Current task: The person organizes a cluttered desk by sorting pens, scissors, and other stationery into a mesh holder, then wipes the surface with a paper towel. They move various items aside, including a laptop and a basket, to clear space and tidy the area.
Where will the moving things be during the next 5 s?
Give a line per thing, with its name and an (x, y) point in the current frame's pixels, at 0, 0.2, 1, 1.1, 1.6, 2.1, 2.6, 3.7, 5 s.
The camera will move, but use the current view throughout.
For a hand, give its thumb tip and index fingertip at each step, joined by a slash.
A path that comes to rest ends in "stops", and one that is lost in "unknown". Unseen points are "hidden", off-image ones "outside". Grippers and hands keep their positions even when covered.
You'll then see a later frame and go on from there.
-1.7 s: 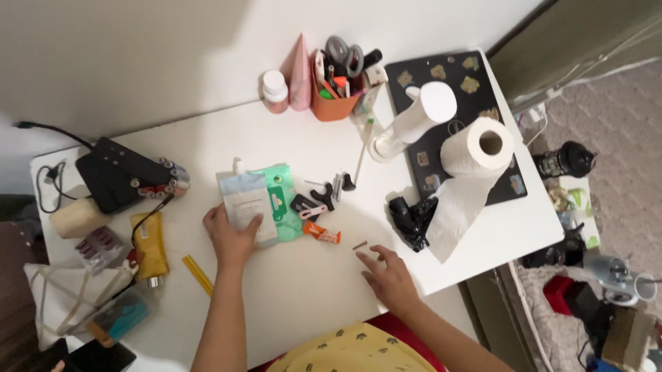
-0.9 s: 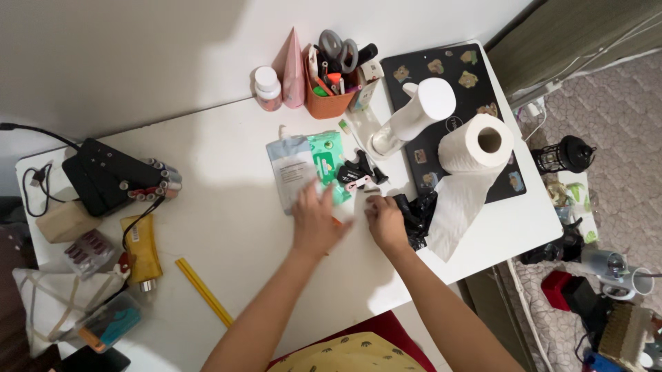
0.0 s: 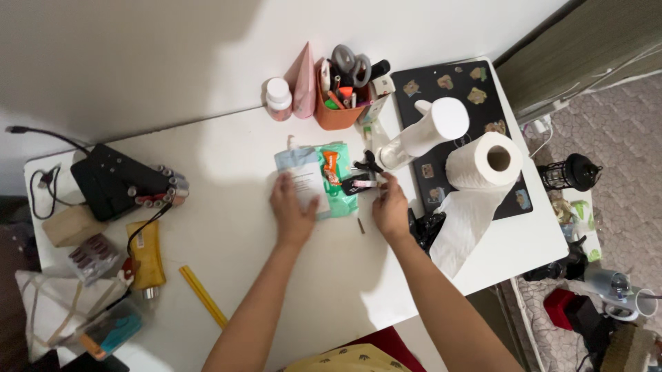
pale blue spouted pouch: (303, 180) (312, 176) (324, 175) stops
green wet wipes pack: (337, 182) (345, 183) (357, 179) stops
bunch of black and pink hair clips: (360, 182) (363, 185) (372, 199) stops
black remote control: (126, 170) (126, 170) (144, 157) (175, 149) (286, 144) stops
bundle of batteries: (163, 189) (163, 189) (184, 172) (207, 169) (288, 176) stops
black power bank with short cable: (100, 190) (100, 190) (100, 190) (100, 190) (100, 190) (147, 174) (254, 192) stops
beige block: (72, 225) (72, 225) (72, 225) (72, 225) (72, 225) (72, 225) (72, 225) (238, 224) (245, 266)
thin black USB cable: (44, 190) (44, 190) (44, 190) (44, 190) (44, 190) (44, 190) (44, 190) (194, 201) (219, 236)
white paper roll: (484, 163) (484, 163) (484, 163) (484, 163) (484, 163) (484, 163) (484, 163) (484, 163) (406, 223)
length of white tissue paper: (460, 229) (460, 229) (460, 229) (460, 229) (460, 229) (460, 229) (460, 229) (460, 229) (502, 278)
left hand: (317, 196)/(286, 173) (333, 200)/(301, 176) (186, 175)/(125, 151) (206, 176)/(154, 146) (243, 169)/(191, 140) (160, 188)/(102, 192) (145, 153)/(90, 139) (218, 192)/(218, 176) (473, 282)/(466, 242)
right hand: (380, 198)/(384, 171) (386, 197)/(387, 167) (203, 212)/(184, 184) (221, 209)/(207, 182) (287, 182)/(285, 162) (282, 190)/(278, 168) (283, 190)/(277, 168) (288, 210)/(279, 197) (491, 268)/(487, 231)

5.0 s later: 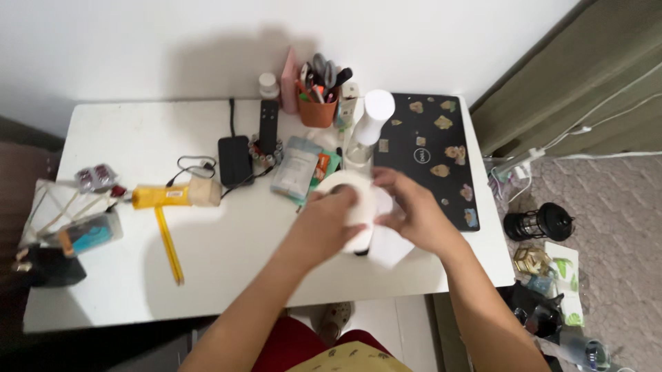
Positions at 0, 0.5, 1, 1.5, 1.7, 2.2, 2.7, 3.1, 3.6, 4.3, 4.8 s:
white paper roll: (344, 204) (293, 218) (270, 227) (239, 228) (257, 223) (282, 224) (270, 224) (272, 212) stops
length of white tissue paper: (389, 236) (314, 296) (309, 297) (395, 270) (421, 252) (309, 267) (322, 280) (282, 280) (95, 216) (49, 130) (71, 121)
clear spray bottle with white top: (368, 129) (368, 129) (368, 129) (368, 129) (368, 129) (368, 129) (368, 129) (368, 129) (379, 121) (184, 156) (209, 152)
left hand: (362, 233)/(360, 196) (253, 219)/(252, 194) (246, 227)/(227, 200) (235, 238)/(207, 212) (252, 238)/(228, 216) (268, 244)/(253, 243) (280, 252)/(277, 239) (299, 281)/(286, 251) (83, 232)/(91, 221) (76, 142)/(55, 137) (163, 144)/(148, 127)
right hand: (379, 223)/(374, 186) (313, 287)/(291, 270) (320, 275)/(311, 257) (366, 273)/(362, 256) (367, 271)/(363, 255) (304, 273)/(299, 258) (336, 276)/(331, 263) (322, 284)/(299, 263) (364, 129)/(379, 100) (147, 127)/(161, 130) (178, 123)/(185, 126)

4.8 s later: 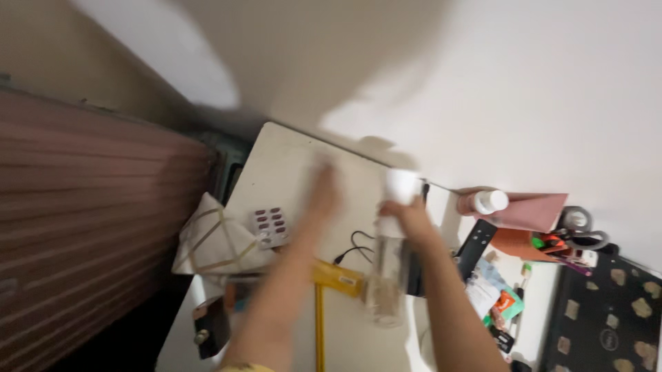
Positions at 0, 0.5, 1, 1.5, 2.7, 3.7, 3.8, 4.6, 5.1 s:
length of white tissue paper: (264, 143) (288, 142) hidden hidden hidden hidden hidden hidden (295, 136)
clear spray bottle with white top: (393, 246) (378, 242) (381, 218) (385, 216) (472, 258) (422, 264) (431, 263) (402, 234) (409, 250)
left hand: (327, 189)/(319, 166) (285, 166)/(282, 139) (323, 185)/(333, 158) (334, 186)/(339, 166) (416, 224)/(428, 200) (368, 185)/(367, 157) (402, 201)/(410, 176) (317, 178)/(321, 155) (314, 156)/(300, 132)
right hand: (385, 211)/(383, 210) (359, 196)/(366, 202) (371, 169)/(382, 180) (377, 182)/(369, 168) (464, 221)/(461, 211) (406, 227)/(413, 224) (417, 232)/(422, 225) (389, 204)/(386, 188) (394, 210)/(401, 209)

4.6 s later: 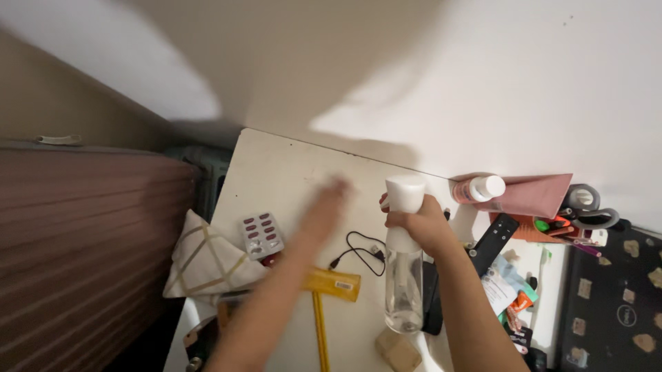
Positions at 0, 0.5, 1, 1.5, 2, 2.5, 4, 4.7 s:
length of white tissue paper: hidden (282, 145) (300, 166) (317, 186) (458, 255) (585, 365) (273, 136) hidden
clear spray bottle with white top: (404, 253) (412, 263) (463, 299) (626, 348) outside outside stops
white toothbrush with green head: (549, 283) (549, 283) (549, 283) (549, 283) (549, 283) (549, 283) (345, 157) (332, 142)
left hand: (310, 186)/(312, 162) (304, 165)/(287, 140) (337, 215)/(359, 194) (313, 205)/(321, 184) (433, 273)/(468, 253) outside/(598, 370) (279, 162)/(286, 140) (287, 178)/(291, 151)
right hand: (388, 221)/(384, 202) (394, 222)/(401, 218) (487, 307)/(497, 274) outside outside outside (367, 174)/(367, 170) (347, 158)/(348, 155)

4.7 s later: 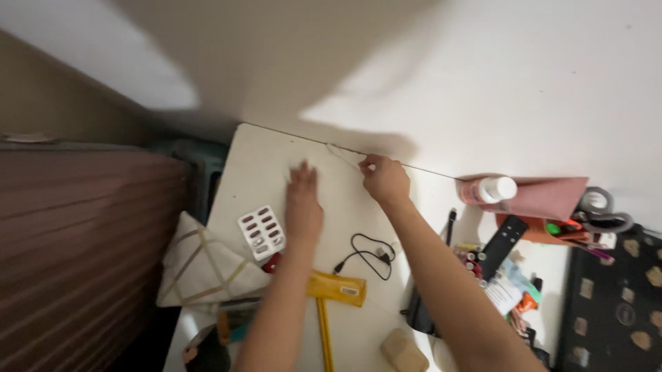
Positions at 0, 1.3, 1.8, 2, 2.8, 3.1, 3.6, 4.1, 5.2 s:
length of white tissue paper: hidden (248, 145) (238, 137) (245, 135) (343, 140) (300, 141) (219, 143) (235, 136) (248, 113)
white toothbrush with green head: (346, 157) (385, 172) (372, 178) (314, 179) (439, 192) (407, 187) (286, 135) (299, 158) (333, 136)
left hand: (302, 196)/(306, 168) (259, 169)/(261, 138) (250, 164)/(253, 133) (255, 163)/(258, 132) (341, 175)/(349, 148) (296, 175)/(308, 148) (232, 160)/(223, 144) (245, 166)/(243, 139) (250, 148)/(258, 118)
right hand: (364, 175)/(364, 171) (391, 175)/(402, 174) (379, 184)/(390, 183) (345, 185)/(354, 185) (432, 210)/(436, 215) (400, 202)/(405, 204) (300, 158)/(306, 157) (324, 174)/(334, 173) (333, 156)/(331, 155)

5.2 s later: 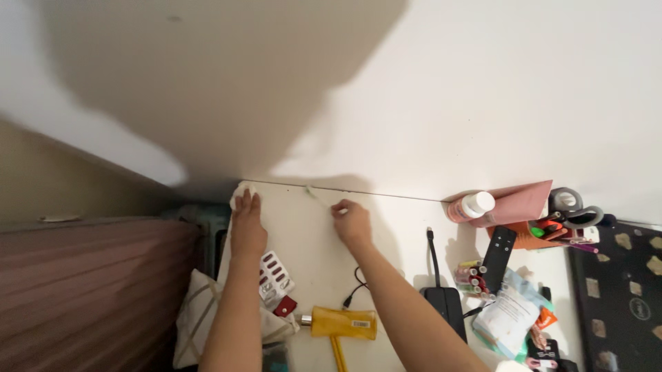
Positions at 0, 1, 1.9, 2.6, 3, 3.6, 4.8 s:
thin black USB cable: (357, 285) (357, 285) (368, 307) (385, 292) stops
length of white tissue paper: (244, 193) hidden (243, 205) (244, 209) (227, 214) (206, 222) (220, 218)
white toothbrush with green head: (322, 200) (369, 223) (347, 263) (436, 238) (419, 228) hidden (297, 214)
left hand: (250, 224)/(254, 196) (275, 219)/(270, 194) (251, 237)/(256, 208) (258, 238)/(254, 208) (328, 258)/(327, 229) (212, 232)/(214, 220) (229, 241)/(225, 220)
right hand: (326, 218)/(324, 218) (386, 232)/(387, 231) (381, 262)/(381, 262) (428, 257)/(426, 255) (426, 240)/(427, 239) (299, 232)/(296, 231) (314, 223)/(329, 223)

